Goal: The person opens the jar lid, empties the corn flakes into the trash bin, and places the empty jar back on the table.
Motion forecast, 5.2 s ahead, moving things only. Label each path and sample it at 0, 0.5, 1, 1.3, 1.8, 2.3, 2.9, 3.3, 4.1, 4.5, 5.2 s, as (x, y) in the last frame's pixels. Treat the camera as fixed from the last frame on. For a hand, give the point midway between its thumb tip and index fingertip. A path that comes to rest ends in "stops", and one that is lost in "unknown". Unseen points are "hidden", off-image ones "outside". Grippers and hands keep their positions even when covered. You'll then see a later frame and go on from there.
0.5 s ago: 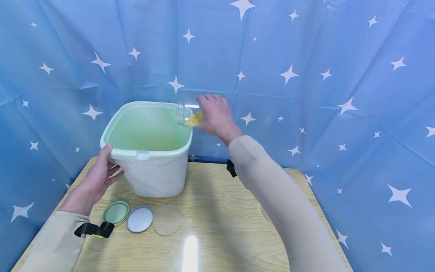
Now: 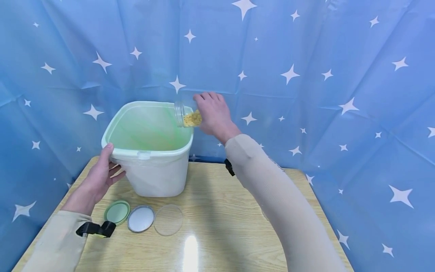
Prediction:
clear glass jar: (192, 113) (189, 114) (188, 114) (188, 115) (187, 114) (185, 112) (184, 111) (182, 111) (180, 112) stops
yellow corn flakes: (193, 119) (191, 120) (189, 121) (189, 121) (188, 121) (185, 121) (185, 119) (185, 119) (183, 121) (182, 121) hidden
right hand: (201, 110) (201, 110) (201, 110) (200, 109) (199, 109) (199, 106) (199, 103) (196, 103) (194, 105) stops

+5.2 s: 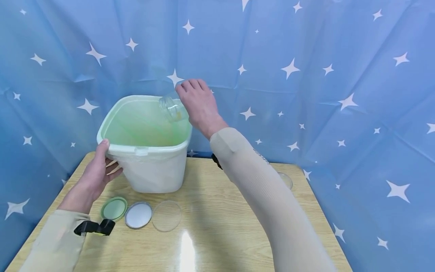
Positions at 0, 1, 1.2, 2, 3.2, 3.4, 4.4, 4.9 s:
clear glass jar: (176, 107) (176, 108) (177, 109) (196, 107) (231, 132) (233, 139) (239, 172) (237, 175)
right hand: (191, 99) (190, 100) (192, 101) (208, 102) (240, 137) (240, 144) (244, 174) (241, 179)

